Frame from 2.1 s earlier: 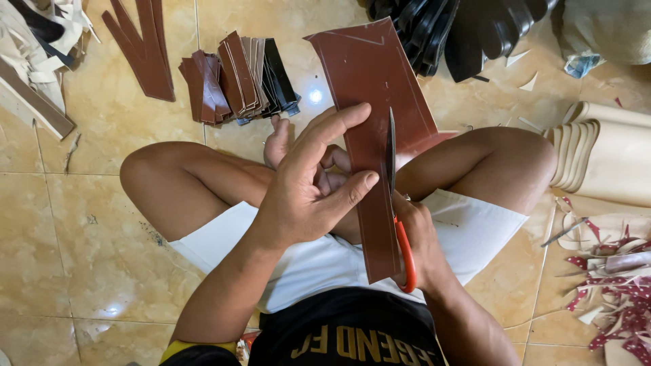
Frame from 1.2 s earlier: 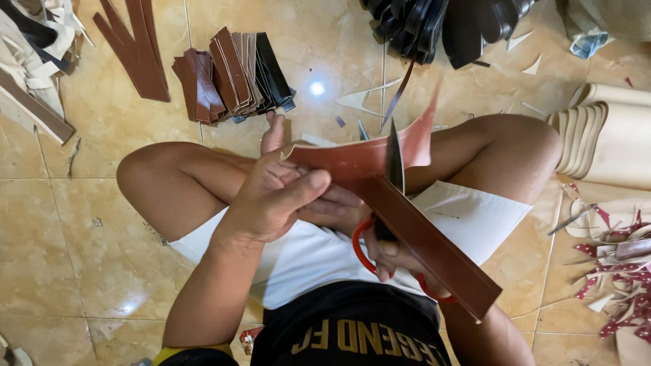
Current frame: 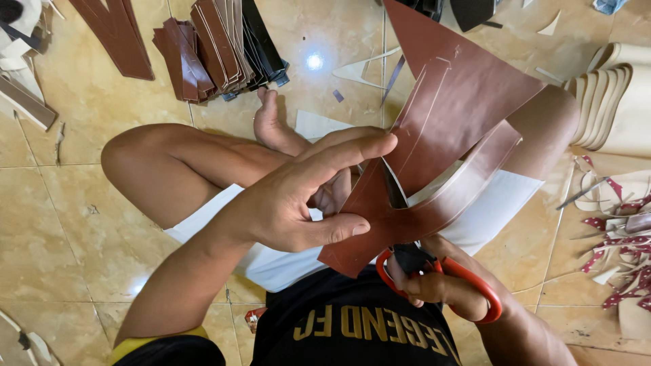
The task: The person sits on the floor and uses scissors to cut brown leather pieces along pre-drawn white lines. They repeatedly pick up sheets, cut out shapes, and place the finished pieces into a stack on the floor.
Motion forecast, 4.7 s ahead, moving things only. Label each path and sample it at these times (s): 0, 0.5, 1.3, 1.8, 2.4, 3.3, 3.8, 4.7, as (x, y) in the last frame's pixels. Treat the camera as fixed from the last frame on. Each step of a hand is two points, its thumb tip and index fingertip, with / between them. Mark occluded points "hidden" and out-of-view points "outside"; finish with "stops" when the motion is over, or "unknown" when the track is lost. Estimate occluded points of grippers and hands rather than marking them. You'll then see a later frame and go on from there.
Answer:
orange-handled scissors: (409, 246) (420, 255) (432, 257) (424, 257) (403, 158) (413, 191) (431, 217) (486, 171)
brown leather piece cut into a V strap: (392, 216) (397, 211) (392, 199) (385, 192) (391, 195) (342, 228) (367, 210) (400, 128)
left hand: (359, 231)/(376, 152) (371, 235)/(385, 158) (386, 216)/(371, 121) (365, 157)/(350, 103) (376, 172)/(365, 113) (346, 177)/(362, 127) (350, 210)/(384, 180) (379, 168)/(384, 127)
right hand: (417, 292)/(414, 290) (429, 299)/(408, 282) (412, 271)/(396, 232) (398, 261)/(396, 267) (373, 193)/(368, 168) (386, 219)/(382, 206) (424, 233)/(417, 217) (415, 184)/(416, 166)

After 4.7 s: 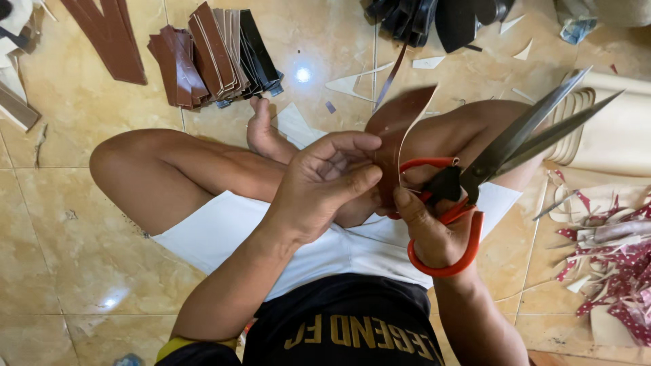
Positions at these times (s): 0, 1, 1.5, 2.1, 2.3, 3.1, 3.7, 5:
orange-handled scissors: (468, 183) (397, 212) (400, 214) (403, 213) (403, 209) (405, 220) (414, 201) (413, 171)
brown leather piece cut into a V strap: (392, 142) (342, 68) (346, 69) (364, 80) (359, 78) (358, 73) (385, 88) (371, 129)
left hand: (373, 178)/(378, 141) (374, 154)/(366, 94) (380, 162)/(371, 102) (389, 179)/(382, 117) (385, 179)/(380, 117) (382, 145)/(382, 109) (395, 163)/(397, 119) (387, 154)/(375, 87)
right hand: (405, 194)/(405, 178) (371, 224)/(379, 212) (375, 220)/(385, 218) (382, 217)/(384, 218) (378, 219)/(383, 202) (377, 212)/(385, 229) (382, 207)/(392, 199) (377, 198)/(378, 184)

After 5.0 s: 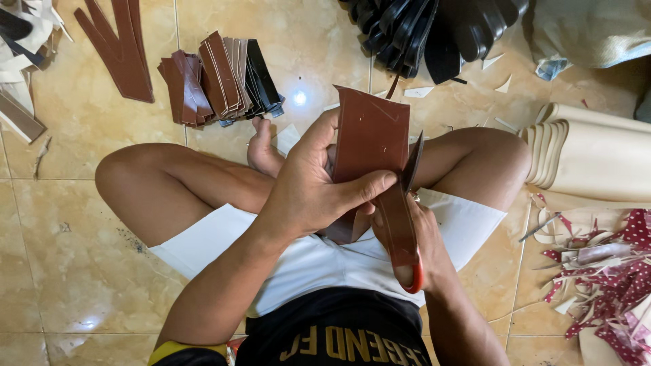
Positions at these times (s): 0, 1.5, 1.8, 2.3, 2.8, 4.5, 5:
orange-handled scissors: (410, 193) (427, 224) (393, 227) (394, 227) (399, 227) (399, 221) (396, 214)
brown leather piece cut into a V strap: (374, 153) (342, 129) (356, 130) (354, 133) (367, 134) (89, 57) (127, 64)
left hand: (388, 176)/(379, 116) (351, 153)/(350, 128) (363, 154)/(360, 140) (360, 155)/(364, 142) (363, 154)/(359, 140) outside/(7, 36) (143, 74)/(148, 74)
right hand: (376, 218)/(377, 205) (404, 232)/(406, 236) (377, 242)/(385, 244) (382, 238)/(396, 251) (385, 245)/(398, 249) (385, 230)/(392, 227) (383, 224)/(389, 221)

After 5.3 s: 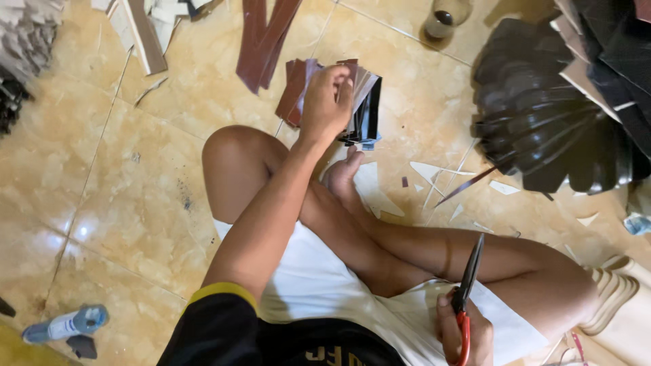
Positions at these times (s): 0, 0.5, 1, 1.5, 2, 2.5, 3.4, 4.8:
orange-handled scissors: (463, 300) (494, 315) (488, 312) outside outside outside outside (493, 348)
brown leather sheet with white lines: hidden hidden hidden (565, 286) (534, 297) (530, 293) (521, 295) (513, 307)
left hand: (350, 79)/(347, 68) outside unknown
right hand: (443, 299)/(441, 303) (483, 307)/(468, 321) (470, 308)/(457, 319) outside outside outside outside (488, 356)/(469, 352)

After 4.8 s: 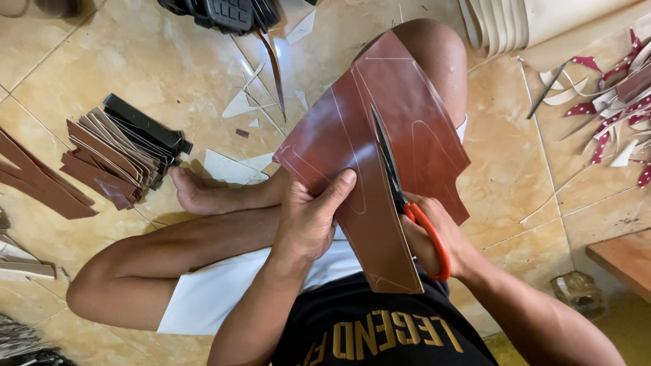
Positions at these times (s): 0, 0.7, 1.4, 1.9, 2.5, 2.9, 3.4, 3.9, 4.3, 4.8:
orange-handled scissors: (401, 198) (399, 180) (405, 162) (359, 174) (326, 216) (330, 208) (316, 210) (327, 216) (309, 209) (315, 210)
brown leather sheet with white lines: (356, 163) (352, 177) (308, 199) (175, 167) (197, 113) (191, 116) (194, 135) (181, 166) (181, 166) (216, 194)
left hand: (350, 175)/(346, 152) (349, 178)/(345, 143) (302, 200)/(300, 158) (238, 260)/(207, 178) (235, 208)/(189, 134) (235, 209)/(180, 134) (227, 207)/(162, 143) (200, 202)/(132, 146) (227, 219)/(155, 162) (201, 201)/(176, 165)
right hand: (392, 216)/(391, 220) (391, 198)/(399, 212) (389, 173)/(400, 201) (303, 220)/(300, 200) (302, 243)/(321, 219) (314, 231)/(336, 238) (304, 243)/(310, 229) (319, 242)/(329, 238) (305, 246)/(299, 220) (312, 246)/(302, 207)

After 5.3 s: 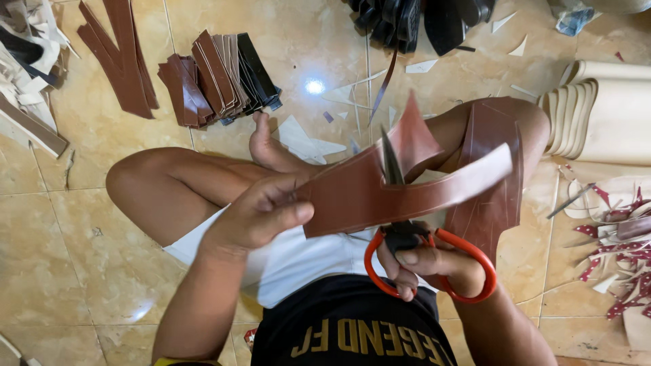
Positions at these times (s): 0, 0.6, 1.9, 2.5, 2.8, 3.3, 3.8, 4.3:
orange-handled scissors: (405, 229) (398, 256) (398, 198) (387, 185) (395, 173) (391, 229) (428, 225) (457, 209)
brown leather sheet with white lines: (376, 193) (383, 214) (378, 189) (374, 206) (400, 213) (305, 196) (333, 252) (364, 225)
left hand: (309, 202)/(334, 163) (350, 231)/(376, 158) (367, 182)/(348, 121) (365, 174)/(349, 117) (375, 190)/(366, 136) (317, 157)/(309, 110) (341, 222)/(381, 194) (363, 231)/(387, 162)
right hand: (406, 256)/(395, 263) (408, 291)/(400, 290) (386, 250)/(376, 241) (367, 193)/(367, 175) (372, 196)/(374, 177) (387, 239)/(384, 232) (415, 245)/(423, 234) (427, 223)/(430, 225)

